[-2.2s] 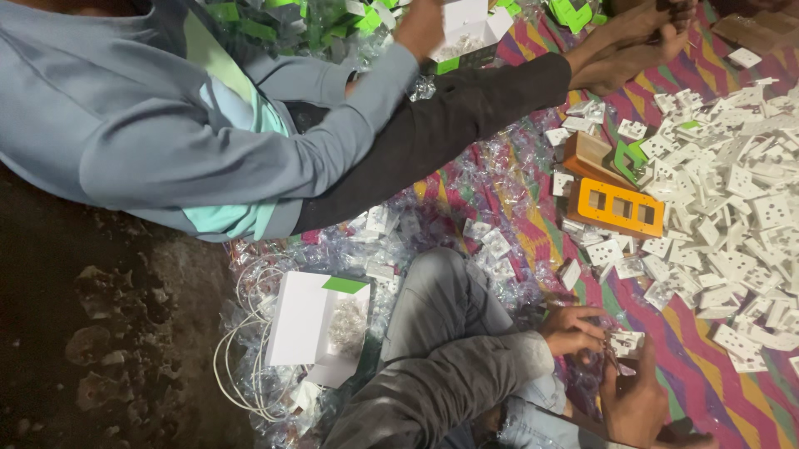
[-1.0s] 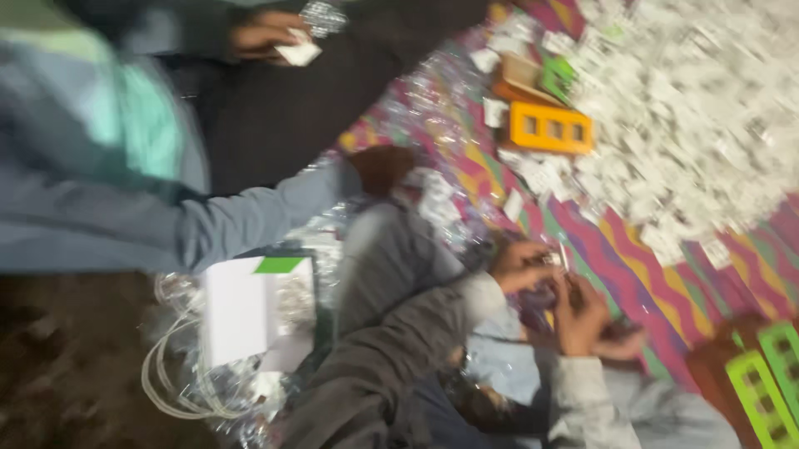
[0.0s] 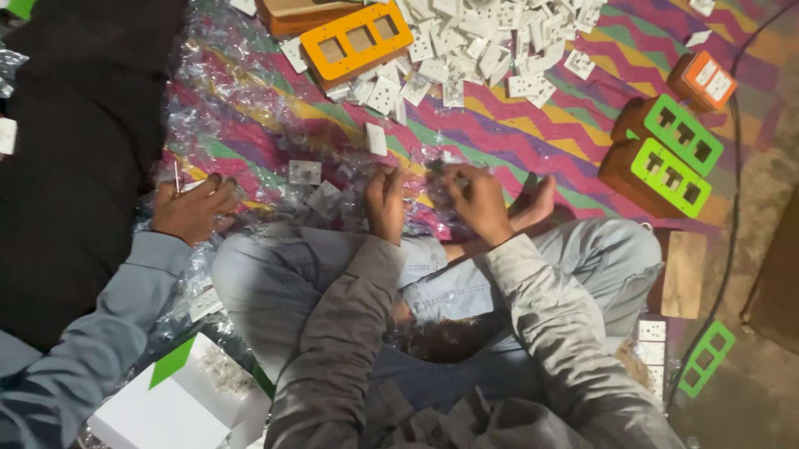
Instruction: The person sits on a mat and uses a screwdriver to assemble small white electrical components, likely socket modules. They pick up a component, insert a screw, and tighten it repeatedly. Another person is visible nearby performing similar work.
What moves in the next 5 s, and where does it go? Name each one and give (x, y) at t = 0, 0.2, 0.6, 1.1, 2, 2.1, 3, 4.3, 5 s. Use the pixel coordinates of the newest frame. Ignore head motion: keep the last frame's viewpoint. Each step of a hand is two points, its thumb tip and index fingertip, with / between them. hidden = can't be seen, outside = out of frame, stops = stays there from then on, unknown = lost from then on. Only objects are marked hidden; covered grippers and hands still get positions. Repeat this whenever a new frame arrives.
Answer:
small yellow-handled screwdriver: hidden hidden hidden hidden hidden hidden (488, 168) (480, 168) (472, 173)
white socket module: (376, 138) (376, 138) (381, 152) (447, 179) (464, 174) (459, 172) (433, 175) stops
left hand: (399, 173)/(404, 177) (372, 174)/(371, 173) (373, 172)/(376, 172) (455, 164)/(453, 136) (471, 159)/(465, 148) (463, 153)/(455, 141) (427, 145)/(435, 149) stops
right hand: (449, 183)/(445, 171) (407, 173)/(404, 147) (384, 168)/(377, 141) (445, 186)/(466, 168) (462, 186)/(481, 172) (461, 186)/(474, 172) (486, 166)/(475, 158) (475, 177)/(466, 167) (468, 181)/(459, 173)

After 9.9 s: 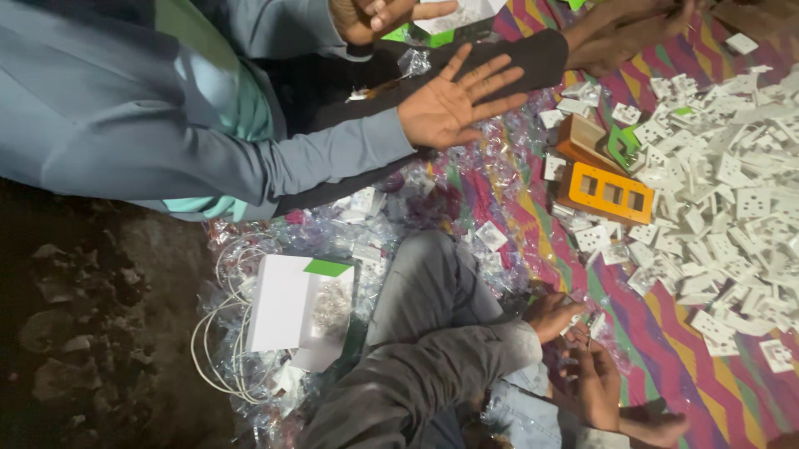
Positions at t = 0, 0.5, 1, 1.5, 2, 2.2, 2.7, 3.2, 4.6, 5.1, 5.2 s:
small yellow-handled screwdriver: (587, 344) (587, 344) (586, 344) (594, 361) hidden hidden hidden hidden hidden (558, 357) (558, 360)
white socket module: (572, 324) (572, 324) (575, 325) (595, 346) (569, 340) (562, 333) (562, 334) (562, 336) (574, 338) (530, 317) (530, 317)
left hand: (586, 303)/(582, 309) (586, 303)/(580, 311) (589, 306)/(580, 310) (617, 338)/(597, 312) (543, 273)/(543, 224) (462, 130)/(467, 84) (469, 127)/(500, 74) (472, 139)/(489, 88) (577, 351)/(587, 326) (528, 294)/(534, 315) (527, 294)/(533, 310)
right hand: (583, 349)/(577, 338) (580, 347)/(575, 335) (580, 346)/(575, 337) (580, 350)/(593, 335) (580, 347)/(575, 336) (568, 339)/(565, 330) (564, 338)/(564, 330) (564, 341)/(565, 329) (589, 343)/(577, 355) (551, 360)/(558, 337) (549, 355)/(557, 335)

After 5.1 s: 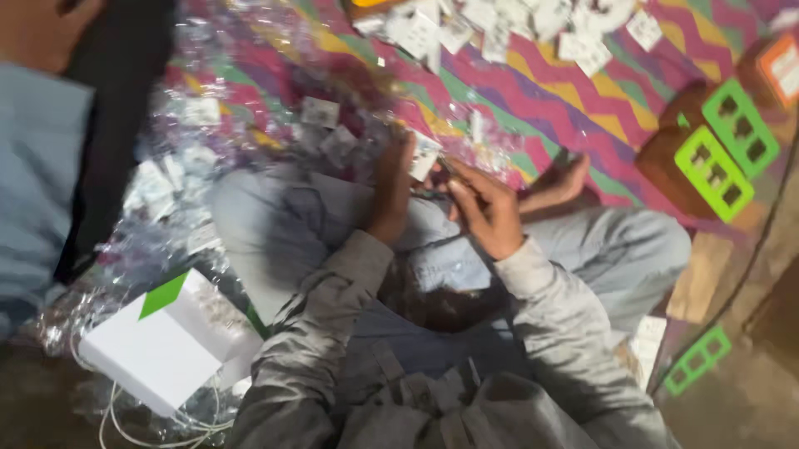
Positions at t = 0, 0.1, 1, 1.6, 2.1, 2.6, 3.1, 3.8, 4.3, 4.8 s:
small yellow-handled screwdriver: (459, 182) (458, 189) (460, 195) (452, 176) (454, 190) (446, 204) (432, 192) (462, 204) hidden hidden
white socket module: (423, 156) (420, 158) (409, 170) (418, 171) (399, 163) (402, 171) (400, 175) (413, 207) (451, 172) (474, 157)
left hand: (407, 136)/(427, 149) (403, 140)/(420, 149) (398, 147)/(411, 162) (408, 152)/(415, 152) (379, 142)/(391, 136) (382, 141)/(395, 155) (386, 144)/(392, 151) (415, 172)/(419, 185) (442, 158)/(442, 160) (471, 137)/(464, 143)
right hand: (455, 190)/(450, 164) (448, 190)/(445, 165) (448, 194)/(450, 184) (444, 180)/(447, 167) (440, 186)/(442, 175) (434, 198)/(439, 197) (424, 190)/(433, 192) (441, 191)/(457, 195) (448, 193)/(449, 166) (488, 156)/(488, 141)

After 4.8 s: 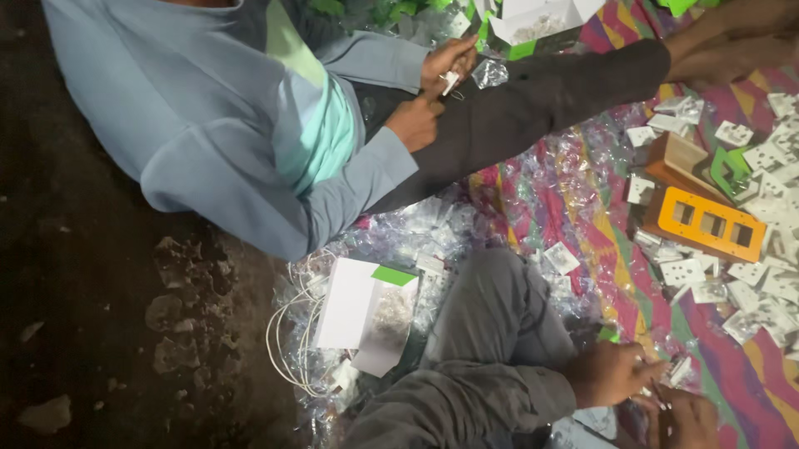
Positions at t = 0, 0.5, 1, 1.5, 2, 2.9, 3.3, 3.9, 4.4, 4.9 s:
small yellow-handled screwdriver: hidden hidden hidden hidden (703, 427) (695, 430) (655, 421) (702, 418) (699, 416) (696, 414)
white socket module: (649, 389) (654, 395) (646, 407) (637, 403) (634, 398) (607, 359) (633, 374) (666, 385) (644, 350) (658, 372)
left hand: (662, 371)/(643, 370) (676, 366)/(655, 386) (676, 387)/(654, 400) (658, 378)/(641, 391) (665, 361)/(662, 402) (602, 323)/(614, 356) (650, 379)/(646, 369) (670, 398)/(657, 384) (650, 363)/(641, 345) (658, 380)/(650, 374)
right hand: (648, 400)/(659, 387) (658, 415)/(663, 395) (670, 395)/(665, 395) (644, 405)/(651, 397) (677, 400)/(674, 399) (686, 402)/(705, 385) (638, 393)/(640, 385) (681, 400)/(677, 400) (722, 417)/(761, 403) (661, 381)/(661, 377)

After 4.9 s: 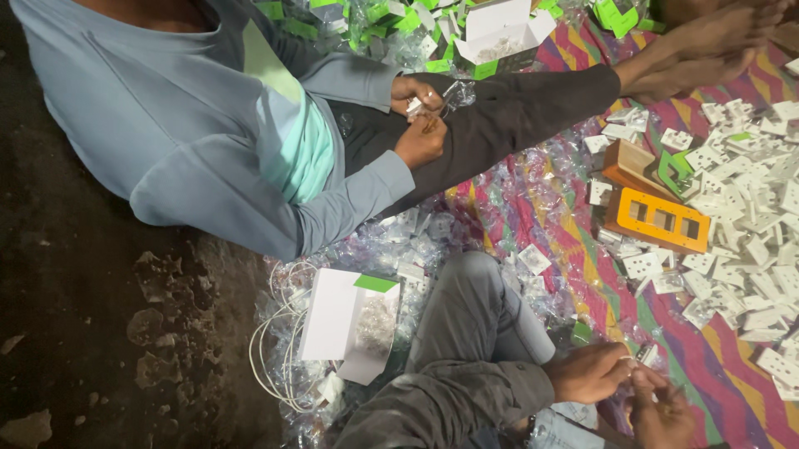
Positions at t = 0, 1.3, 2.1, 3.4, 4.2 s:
small yellow-handled screwdriver: (668, 402) hidden outside (631, 395) (661, 408)
white socket module: (630, 364) (557, 374) (567, 384) (589, 377) (583, 385)
clear plastic wrapper: hidden (615, 371) (693, 417) (610, 356) (622, 377)
left hand: (631, 371)/(624, 366) (570, 347)/(559, 366) (579, 394)/(561, 378) (589, 345)/(593, 362) (602, 375)/(606, 376)
right hand: (634, 373)/(635, 369) (627, 399)/(632, 384) (706, 423)/(701, 428) (620, 394)/(625, 375) (646, 390)/(647, 386)

